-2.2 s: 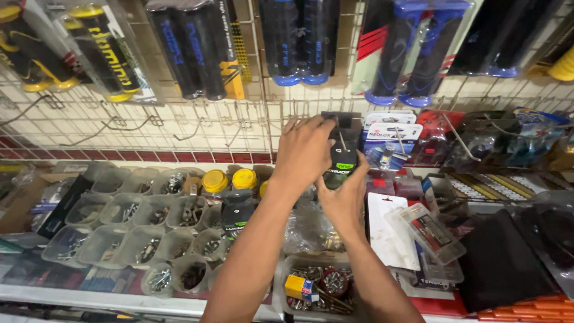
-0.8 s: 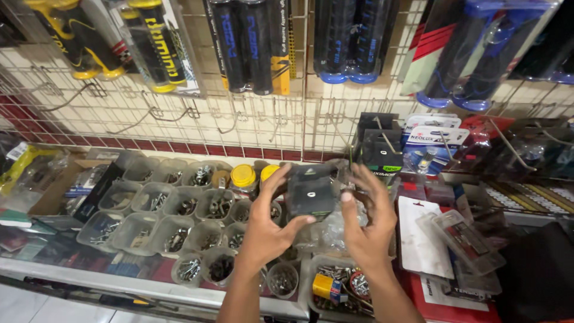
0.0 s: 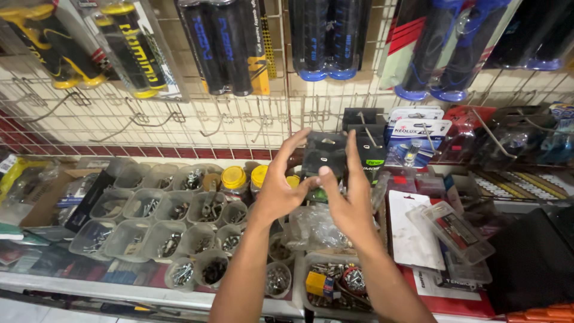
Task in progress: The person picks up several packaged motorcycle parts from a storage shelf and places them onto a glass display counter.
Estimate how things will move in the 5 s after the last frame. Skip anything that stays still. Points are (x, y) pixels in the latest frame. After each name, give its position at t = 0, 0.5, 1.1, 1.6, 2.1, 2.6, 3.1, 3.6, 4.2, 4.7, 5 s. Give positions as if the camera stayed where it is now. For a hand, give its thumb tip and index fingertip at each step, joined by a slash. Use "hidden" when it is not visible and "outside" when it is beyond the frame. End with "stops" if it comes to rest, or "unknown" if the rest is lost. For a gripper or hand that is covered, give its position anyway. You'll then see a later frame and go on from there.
black and green Luximos box: (323, 162) (315, 144) (326, 134) (325, 134) (316, 138) stops
left hand: (322, 181)/(309, 130) (316, 156)/(303, 114) (312, 128)/(317, 111) (313, 127)/(318, 109) (306, 152)/(301, 136) (265, 257)/(245, 235) outside outside unknown
right hand: (325, 169)/(353, 131) (325, 152)/(329, 131) (325, 143)/(323, 130) (324, 154)/(335, 130) (315, 183)/(321, 155) (283, 261)/(276, 230) outside outside unknown

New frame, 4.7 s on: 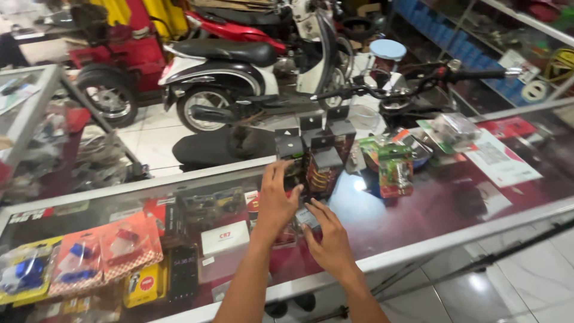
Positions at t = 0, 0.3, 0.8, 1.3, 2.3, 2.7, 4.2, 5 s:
black and green Luximos box: (290, 155) (282, 146) (273, 164) (268, 185) (402, 319) outside hidden hidden
left hand: (300, 187)/(288, 162) (289, 163)/(264, 132) (276, 183)/(271, 154) (283, 211)/(271, 179) (396, 305)/(403, 298) outside unknown
right hand: (305, 226)/(309, 204) (292, 221)/(294, 200) (285, 216)/(294, 190) (285, 213)/(298, 184) outside/(424, 320) outside unknown

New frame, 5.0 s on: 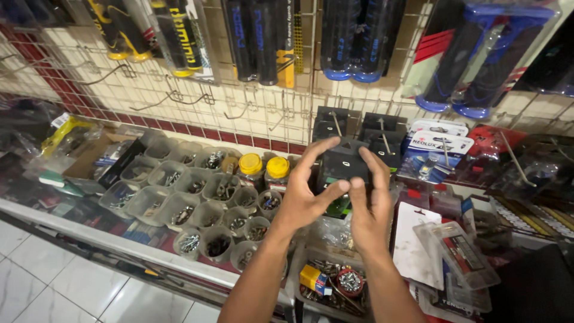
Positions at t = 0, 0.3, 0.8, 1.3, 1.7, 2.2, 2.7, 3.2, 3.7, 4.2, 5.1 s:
black and green Luximos box: (343, 176) (331, 164) (328, 150) (330, 146) stops
left hand: (349, 185)/(338, 141) (334, 173)/(325, 135) (326, 158)/(311, 125) (333, 155)/(318, 127) (331, 156)/(313, 129) (321, 189)/(286, 161) (299, 312)/(269, 285) outside outside outside unknown
right hand: (355, 178)/(363, 153) (337, 177)/(354, 147) (331, 168)/(346, 137) (335, 166)/(347, 132) (327, 171)/(354, 140) (325, 218)/(343, 183) (306, 309)/(294, 286) outside outside outside unknown

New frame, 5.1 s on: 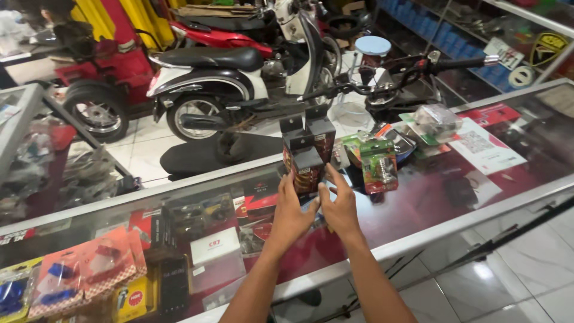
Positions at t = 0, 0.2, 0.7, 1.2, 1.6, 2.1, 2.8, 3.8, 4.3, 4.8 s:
black and red box with yellow spring picture: (306, 170) (300, 177) (299, 205) (306, 217) (352, 260) outside outside hidden hidden hidden
left hand: (317, 201)/(291, 171) (312, 200)/(288, 167) (307, 225)/(273, 192) (314, 248)/(295, 200) (354, 295)/(348, 240) outside/(426, 302) outside unknown
right hand: (322, 185)/(329, 165) (310, 188)/(315, 168) (312, 202)/(314, 184) (319, 220)/(323, 202) (379, 269)/(373, 247) outside/(458, 316) outside unknown

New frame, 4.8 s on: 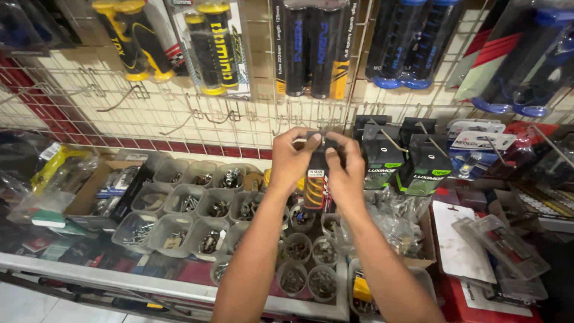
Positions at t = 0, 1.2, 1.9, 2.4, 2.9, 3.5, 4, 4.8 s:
black and red box with yellow spring picture: (319, 177) (330, 140) (328, 143) (347, 157) stops
left hand: (319, 137)/(319, 135) (324, 122)/(327, 115) (320, 152)/(316, 136) (322, 237)/(320, 211) outside outside unknown
right hand: (330, 150)/(330, 137) (313, 165)/(329, 126) (314, 189)/(329, 144) (335, 255)/(330, 211) outside outside unknown

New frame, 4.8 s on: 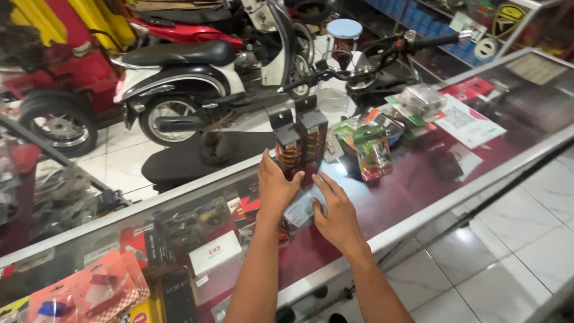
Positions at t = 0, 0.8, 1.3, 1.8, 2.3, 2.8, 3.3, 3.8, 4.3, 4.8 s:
black and red box with yellow spring picture: (287, 144) (272, 151) (281, 173) (329, 202) (402, 232) (487, 276) outside outside outside hidden
left hand: (301, 174)/(264, 150) (286, 170)/(264, 155) (290, 201)/(271, 168) (340, 234)/(326, 199) (398, 268)/(395, 208) (484, 266)/(491, 263) outside outside outside unknown
right hand: (314, 201)/(315, 176) (295, 185)/(292, 157) (287, 188)/(291, 157) (330, 222)/(344, 182) (394, 252)/(414, 227) (467, 291)/(503, 274) outside outside outside unknown

